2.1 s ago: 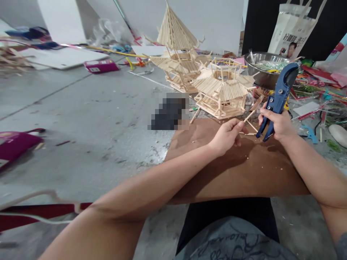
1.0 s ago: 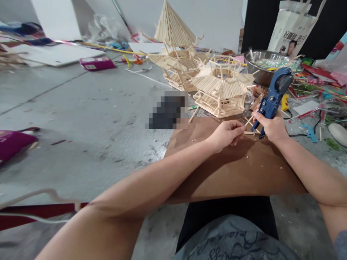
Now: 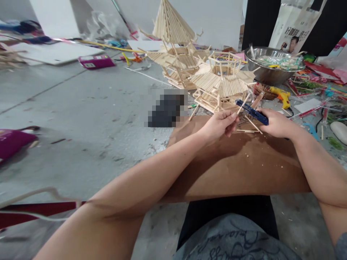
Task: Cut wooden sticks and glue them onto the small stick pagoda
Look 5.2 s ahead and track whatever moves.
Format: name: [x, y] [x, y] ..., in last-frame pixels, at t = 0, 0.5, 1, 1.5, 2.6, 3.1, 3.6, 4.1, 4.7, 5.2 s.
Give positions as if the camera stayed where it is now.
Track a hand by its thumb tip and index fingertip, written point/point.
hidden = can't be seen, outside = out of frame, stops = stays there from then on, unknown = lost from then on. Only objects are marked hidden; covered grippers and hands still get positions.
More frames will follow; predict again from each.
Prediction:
blue cutting pliers: [253, 113] [252, 114] [251, 114] [250, 115] [251, 114] [260, 105] [258, 107] [262, 102] [283, 91] [294, 90]
clear plastic ruler: [248, 121] [248, 121] [248, 121] [248, 121] [248, 121] [248, 121] [251, 119] [253, 116] [256, 105] [257, 104]
thin wooden stick: [243, 105] [244, 107] [243, 108] [243, 108] [243, 109] [240, 123] [241, 126] [242, 117] [238, 103] [238, 106]
left hand: [237, 114]/[237, 122] [237, 115]/[238, 124] [238, 115]/[238, 124] [238, 116]/[239, 124] [239, 119]/[237, 123] [231, 128]/[229, 130] [233, 126]/[231, 126] [230, 124]/[231, 123] [228, 113]/[230, 112] [231, 115]/[231, 114]
right hand: [261, 125]/[252, 117] [260, 128]/[253, 123] [260, 128]/[255, 127] [259, 128]/[255, 125] [259, 126]/[252, 117] [263, 118]/[267, 117] [261, 120]/[264, 118] [262, 117]/[262, 114] [268, 102]/[269, 98] [279, 95]/[272, 89]

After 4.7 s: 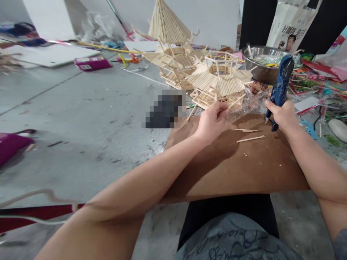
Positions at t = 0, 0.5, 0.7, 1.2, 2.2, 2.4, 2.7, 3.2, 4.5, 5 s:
blue cutting pliers: [280, 90] [292, 88] [294, 84] [280, 93] [281, 94] [279, 95] [279, 94] [277, 96] [276, 91] [262, 109]
clear plastic ruler: [252, 104] [253, 103] [255, 98] [264, 83] [261, 94] [259, 96] [258, 95] [257, 94] [254, 78] [243, 61]
thin wooden stick: [236, 102] [235, 105] [233, 108] [240, 112] [253, 120] [252, 120] [250, 121] [250, 122] [248, 110] [240, 100]
left hand: [226, 112]/[228, 112] [229, 114]/[229, 113] [230, 114]/[233, 107] [244, 125]/[248, 121] [236, 113]/[244, 123] [247, 127]/[246, 128] [247, 126]/[247, 128] [245, 129]/[249, 127] [245, 124]/[244, 127] [238, 115]/[237, 116]
right hand: [266, 101]/[267, 97] [276, 93]/[269, 88] [275, 95]/[264, 90] [255, 107]/[254, 107] [256, 104]/[260, 105] [255, 105]/[261, 105] [253, 105]/[260, 106] [252, 105]/[259, 107] [259, 101]/[260, 104] [267, 123]/[266, 118]

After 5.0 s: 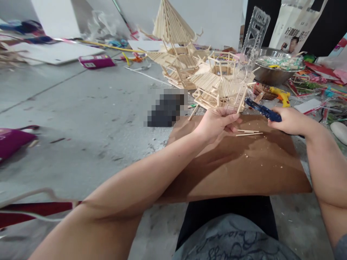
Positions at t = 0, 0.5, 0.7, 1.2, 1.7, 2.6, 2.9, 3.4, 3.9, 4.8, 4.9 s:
blue cutting pliers: [264, 110] [260, 114] [259, 115] [258, 116] [257, 116] [257, 115] [257, 115] [257, 115] [259, 114] [235, 133] [243, 124]
clear plastic ruler: [247, 62] [248, 66] [250, 67] [250, 69] [249, 72] [250, 69] [249, 69] [253, 69] [238, 64] [220, 49] [217, 46]
thin wooden stick: [242, 100] [242, 101] [243, 102] [243, 104] [243, 104] [243, 103] [242, 104] [243, 113] [238, 132] [242, 117] [242, 115]
left hand: [240, 116]/[239, 117] [239, 116]/[238, 118] [240, 117]/[239, 119] [239, 118]/[239, 119] [239, 118]/[239, 119] [239, 117]/[238, 119] [239, 118]/[239, 119] [238, 116]/[240, 115] [232, 110]/[232, 112] [220, 97]/[222, 98] [220, 97]/[221, 98]
right hand: [269, 124]/[268, 120] [267, 125]/[263, 121] [266, 126]/[262, 121] [264, 127]/[260, 122] [264, 126]/[261, 123] [265, 125]/[260, 121] [265, 125]/[261, 120] [266, 124]/[263, 119] [267, 122]/[266, 118] [250, 133]/[243, 129] [254, 128]/[247, 121]

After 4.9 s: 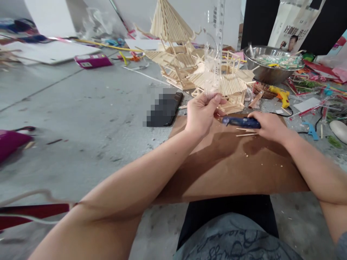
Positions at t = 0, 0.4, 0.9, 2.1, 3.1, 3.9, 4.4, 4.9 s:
blue cutting pliers: [243, 123] [266, 98] [254, 106] [269, 100] [268, 102] [266, 101] [265, 101] [259, 104]
clear plastic ruler: [216, 45] [253, 61] [266, 61] [250, 94] [246, 92] [247, 92] [248, 90] [236, 66]
thin wooden stick: [242, 114] [244, 105] [244, 107] [253, 116] [252, 114] [251, 115] [250, 115] [237, 102]
left hand: [219, 96]/[221, 97] [246, 115]/[245, 116] [247, 119]/[244, 122] [251, 126]/[252, 128] [250, 127]/[252, 130] [249, 130]/[251, 131] [248, 131]/[250, 133] [237, 118]/[237, 120]
right hand: [253, 127]/[247, 120] [251, 115]/[253, 113] [245, 121]/[247, 119] [251, 112]/[255, 111] [250, 112]/[255, 112] [249, 114]/[254, 113] [249, 115]/[253, 115] [264, 118]/[261, 113]

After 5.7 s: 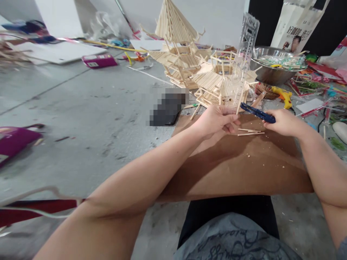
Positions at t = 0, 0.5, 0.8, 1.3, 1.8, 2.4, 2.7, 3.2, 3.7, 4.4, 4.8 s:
blue cutting pliers: [258, 113] [258, 115] [258, 115] [258, 115] [258, 116] [258, 116] [258, 115] [275, 103] [265, 108] [253, 114] [253, 115]
clear plastic ruler: [242, 64] [244, 69] [245, 69] [245, 71] [246, 73] [249, 70] [249, 66] [246, 81] [259, 101] [249, 121] [249, 121]
thin wooden stick: [240, 102] [241, 104] [241, 104] [241, 104] [241, 105] [241, 105] [242, 104] [260, 90] [250, 99] [241, 101] [241, 102]
left hand: [239, 118]/[239, 120] [241, 120]/[240, 123] [240, 120]/[239, 123] [239, 120]/[239, 124] [239, 121]/[238, 125] [239, 121]/[238, 125] [240, 120]/[240, 122] [235, 120]/[236, 126] [234, 126]/[231, 131] [239, 112]/[240, 116] [237, 111]/[240, 117]
right hand: [265, 124]/[261, 121] [264, 124]/[261, 122] [265, 125]/[261, 122] [264, 125]/[260, 122] [264, 126]/[261, 123] [265, 125]/[261, 122] [267, 124]/[262, 120] [279, 115]/[276, 114] [271, 120]/[268, 119] [263, 126]/[260, 123] [262, 127]/[258, 123]

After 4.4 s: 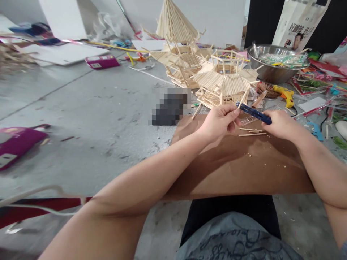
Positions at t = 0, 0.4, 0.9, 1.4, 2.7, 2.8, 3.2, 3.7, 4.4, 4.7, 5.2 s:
blue cutting pliers: [255, 113] [254, 114] [253, 114] [252, 114] [250, 113] [250, 113] [249, 112] [249, 112] [249, 113] stops
right hand: [265, 126]/[261, 122] [264, 126]/[260, 122] [263, 126]/[260, 123] [261, 125]/[260, 123] [255, 125]/[254, 118] [256, 125]/[254, 118] [256, 124]/[254, 116] [255, 123]/[253, 115] [256, 124]/[254, 115] [256, 125]/[254, 116] [253, 124]/[255, 123]

